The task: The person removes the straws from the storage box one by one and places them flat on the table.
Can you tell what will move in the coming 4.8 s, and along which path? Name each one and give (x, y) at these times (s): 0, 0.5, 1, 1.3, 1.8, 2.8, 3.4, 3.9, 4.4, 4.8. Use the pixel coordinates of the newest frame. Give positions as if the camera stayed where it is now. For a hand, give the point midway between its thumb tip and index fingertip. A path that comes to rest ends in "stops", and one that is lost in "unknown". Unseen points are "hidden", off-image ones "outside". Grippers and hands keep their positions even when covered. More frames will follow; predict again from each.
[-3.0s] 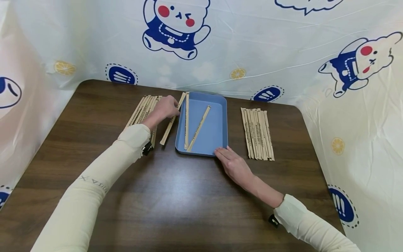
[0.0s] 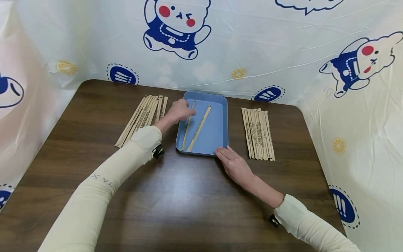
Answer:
paper-wrapped straw: (188, 126) (190, 126) (191, 126) (191, 127) (191, 125) (165, 123) stops
left hand: (184, 112) (186, 114) (188, 119) (188, 120) (187, 117) (159, 115) (156, 116) (175, 107) (190, 114) (194, 120)

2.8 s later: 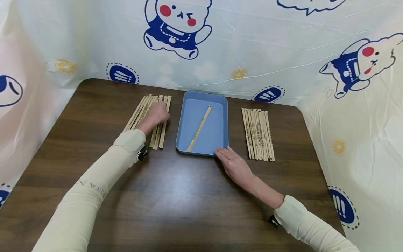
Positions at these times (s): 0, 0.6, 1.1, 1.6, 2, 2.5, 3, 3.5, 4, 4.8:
paper-wrapped straw: (200, 129) (200, 129) (200, 129) (200, 129) (200, 129) (200, 128) (199, 129) (192, 119) (173, 116) (165, 121)
left hand: (159, 115) (156, 116) (175, 107) (190, 114) (194, 120) (194, 125) (196, 121) (188, 111) (169, 107) (158, 116)

